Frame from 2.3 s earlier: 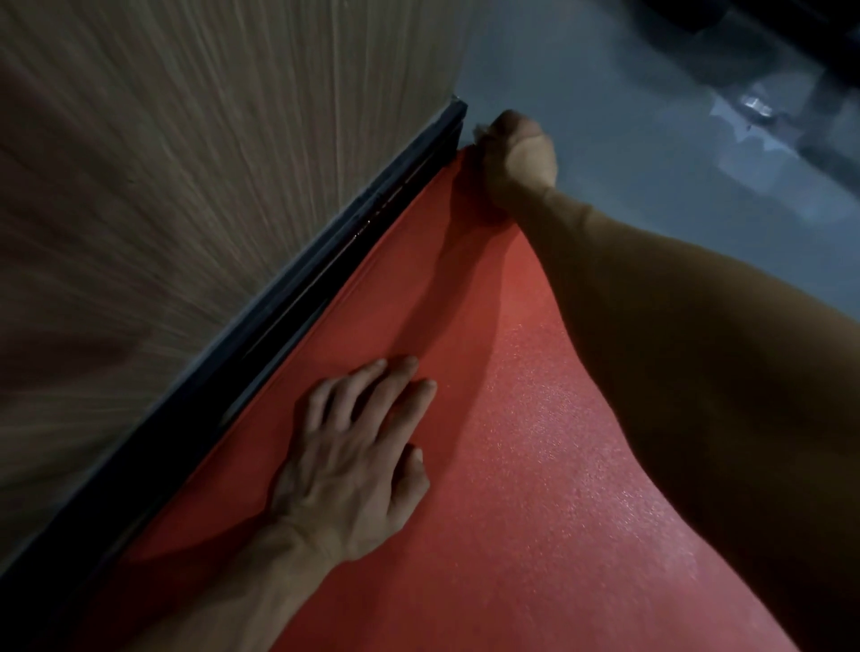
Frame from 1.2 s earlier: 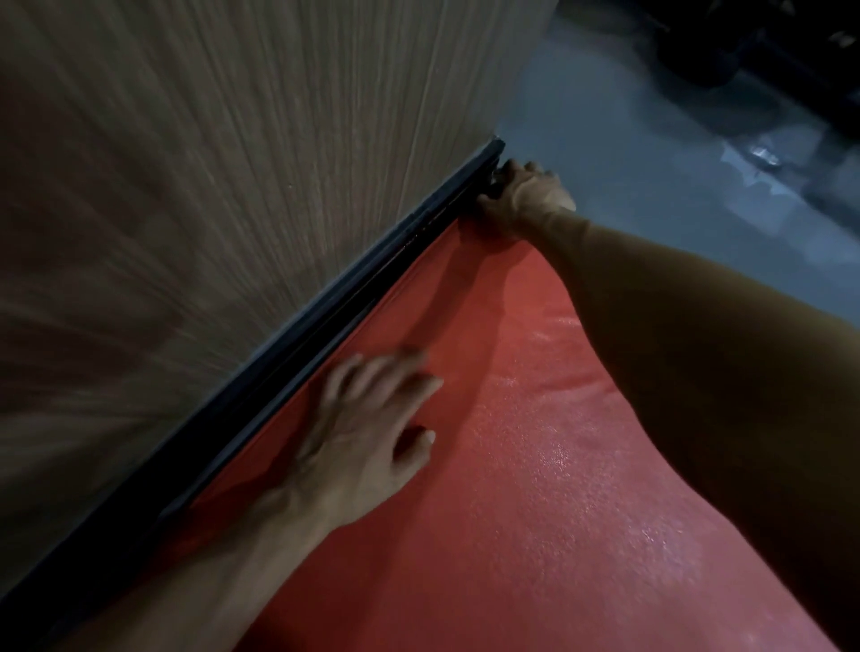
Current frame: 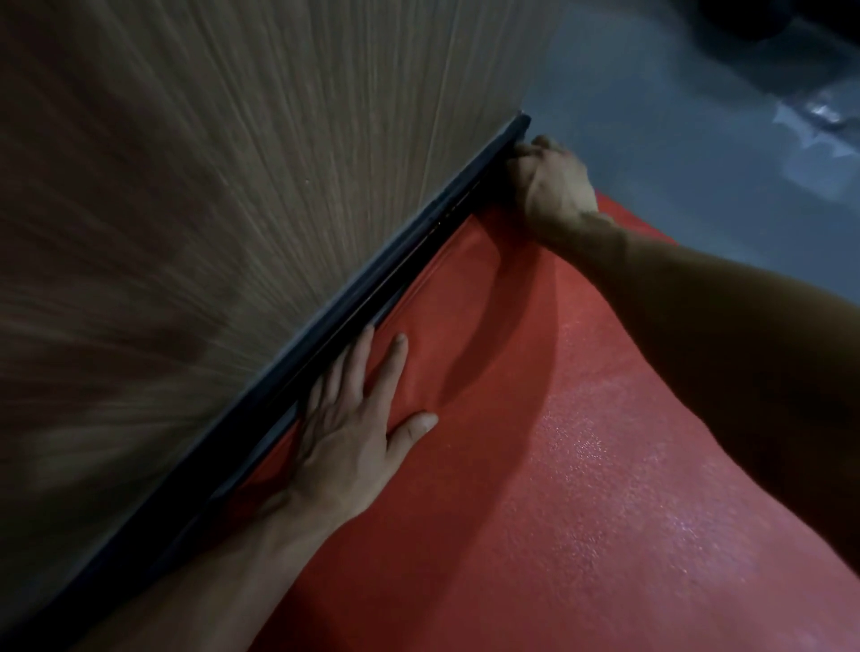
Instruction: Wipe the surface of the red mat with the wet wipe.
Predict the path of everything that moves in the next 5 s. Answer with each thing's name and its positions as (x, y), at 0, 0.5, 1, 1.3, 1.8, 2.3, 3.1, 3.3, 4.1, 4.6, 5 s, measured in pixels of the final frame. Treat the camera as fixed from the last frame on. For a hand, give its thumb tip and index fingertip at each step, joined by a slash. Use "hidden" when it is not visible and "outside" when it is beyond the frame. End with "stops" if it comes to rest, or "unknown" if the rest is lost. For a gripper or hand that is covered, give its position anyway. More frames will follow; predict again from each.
left hand: (434, 415)/(397, 329) (434, 415)/(399, 328) (436, 412)/(397, 327) (433, 411)/(395, 328) (350, 488)/(355, 415) (235, 622)/(238, 542) outside outside outside outside/(147, 648) outside/(158, 639)
right hand: (502, 180)/(510, 182) (492, 195)/(506, 188) (465, 218)/(489, 209) (425, 260)/(441, 254) (424, 277)/(425, 283) (383, 312)/(398, 312) (311, 407)/(317, 390) (289, 445)/(300, 423) (225, 513)/(228, 516) (195, 640)/(207, 591) (241, 568)/(248, 541)

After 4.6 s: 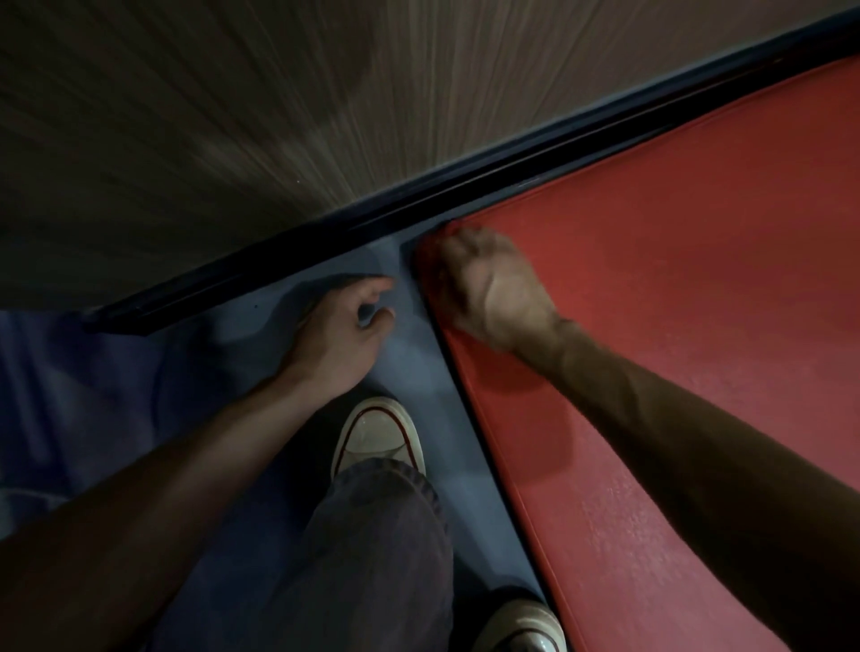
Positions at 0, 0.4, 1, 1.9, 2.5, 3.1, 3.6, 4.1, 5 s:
white wet wipe: hidden hidden (468, 294) (622, 252) (594, 277) (571, 331) (732, 219) (747, 210) (712, 204)
left hand: (387, 310)/(390, 276) (399, 307)/(403, 272) (419, 308)/(425, 268) (467, 331)/(459, 271) (486, 326)/(486, 279) (562, 286)/(524, 281) (560, 283)/(530, 279) (561, 283)/(533, 280) (559, 278)/(527, 275)
right hand: (440, 278)/(444, 261) (491, 248)/(492, 240) (475, 332)/(474, 304) (630, 254)/(633, 260) (594, 285)/(604, 290) (583, 341)/(588, 330) (746, 206)/(756, 233) (753, 202)/(768, 218) (723, 193)/(735, 207)

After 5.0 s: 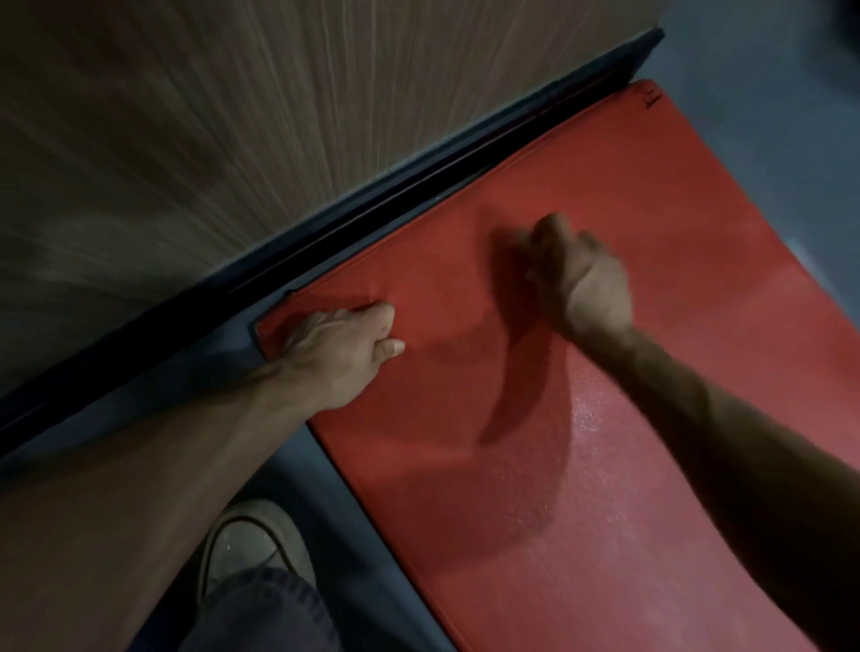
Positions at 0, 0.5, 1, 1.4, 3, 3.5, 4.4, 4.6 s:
white wet wipe: (521, 242) (521, 268) (461, 322) (341, 465) (537, 316) (554, 264) (581, 180) (495, 225)
right hand: (523, 234)/(543, 241) (509, 271)/(529, 275) (458, 339)/(468, 333) (450, 391)/(447, 369) (547, 313)/(559, 296) (515, 324)/(517, 316) (576, 166)/(599, 191) (498, 225)/(514, 235)

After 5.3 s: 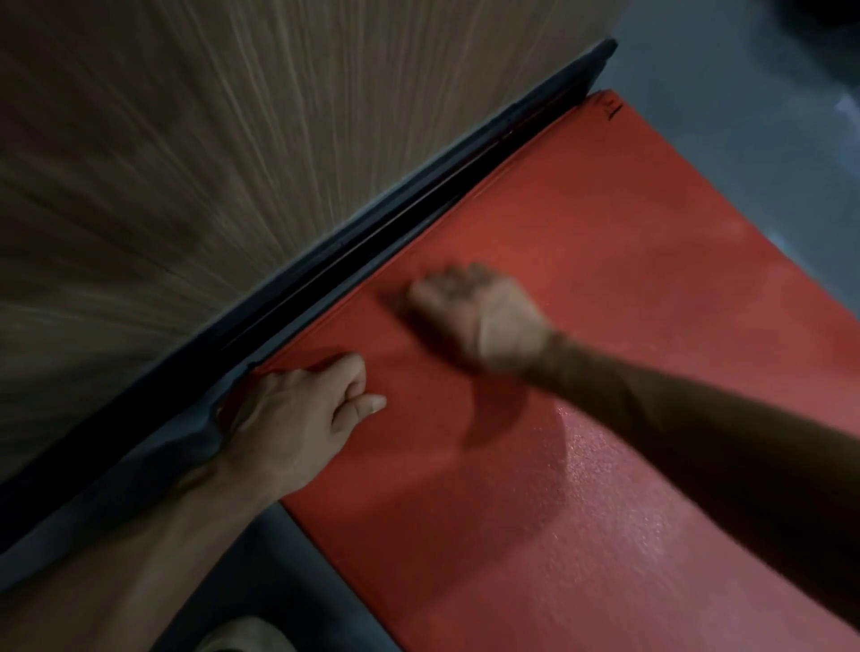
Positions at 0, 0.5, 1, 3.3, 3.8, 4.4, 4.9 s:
white wet wipe: (414, 292) (410, 347) (441, 322) (495, 306) (478, 444) outside hidden
left hand: (384, 396)/(344, 404) (387, 399)/(345, 405) (386, 399)/(343, 405) (294, 361)/(297, 396) (233, 436)/(240, 472) (202, 604)/(236, 628) unknown
right hand: (413, 310)/(416, 301) (431, 360)/(417, 349) (453, 333)/(459, 320) (494, 338)/(489, 324) unknown

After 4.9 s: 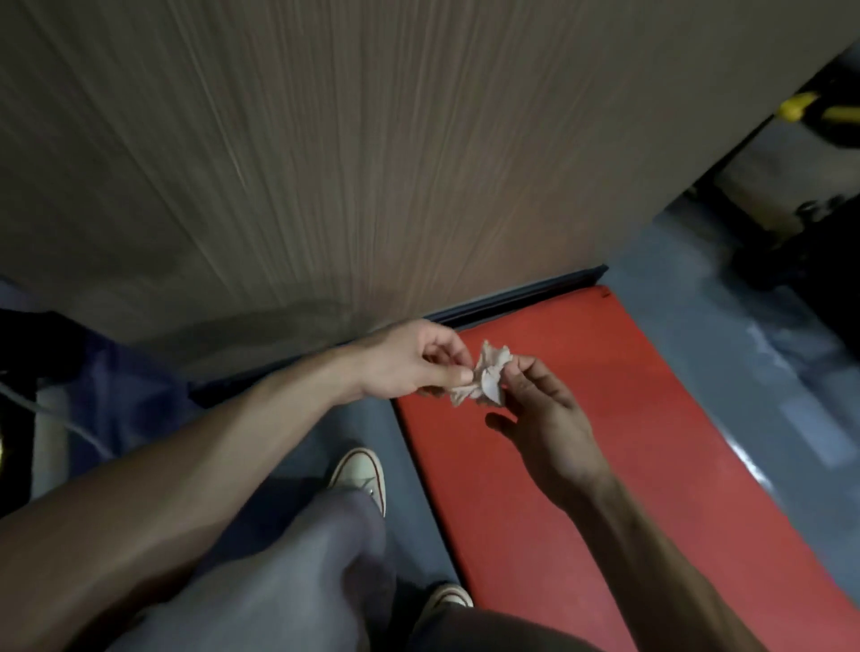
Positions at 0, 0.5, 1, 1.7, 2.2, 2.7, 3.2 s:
white wet wipe: (484, 375) (541, 309) (525, 270) (562, 295) (588, 337) (483, 308) (419, 360)
left hand: (470, 379)/(469, 373) (512, 311)/(517, 301) (496, 209)/(489, 216) (514, 187)/(518, 204) (617, 325)/(615, 322) (502, 282)/(484, 280) (414, 342)/(408, 346)
right hand: (506, 366)/(497, 372) (546, 278)/(532, 295) (578, 311)/(561, 304) (621, 325)/(600, 302) (625, 289)/(537, 302) (517, 285)/(483, 279) (415, 358)/(406, 355)

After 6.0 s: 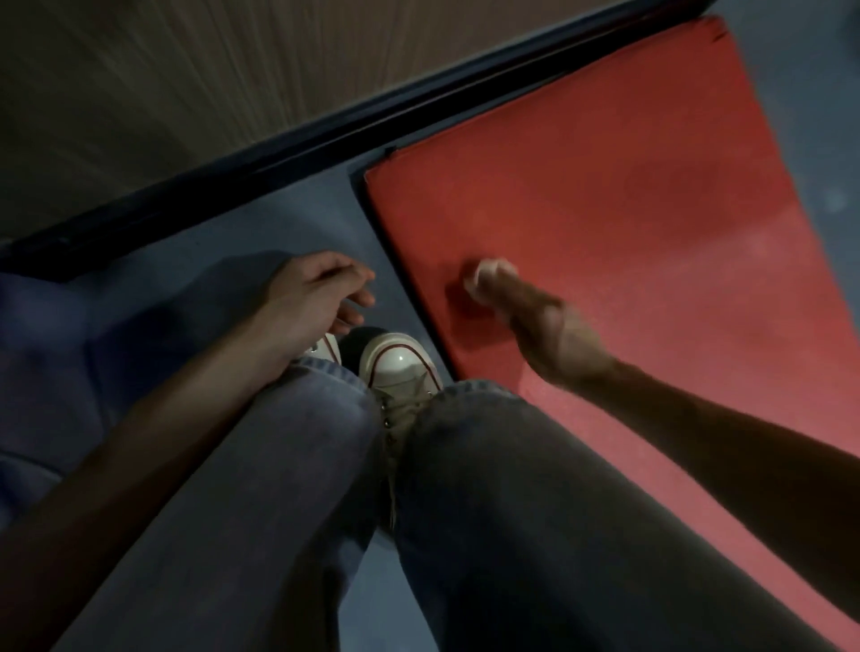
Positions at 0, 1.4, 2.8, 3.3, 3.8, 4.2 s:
white wet wipe: (488, 276) (498, 318) (559, 312) (692, 294) (742, 303) (700, 278)
left hand: (359, 268)/(373, 277) (357, 250)/(379, 264) (521, 299)/(515, 269) (591, 276)/(603, 234) stops
right hand: (507, 303)/(481, 271) (496, 374)/(492, 315) (570, 353)/(558, 311) (679, 344)/(691, 301) (760, 334)/(763, 315) (710, 278)/(703, 290)

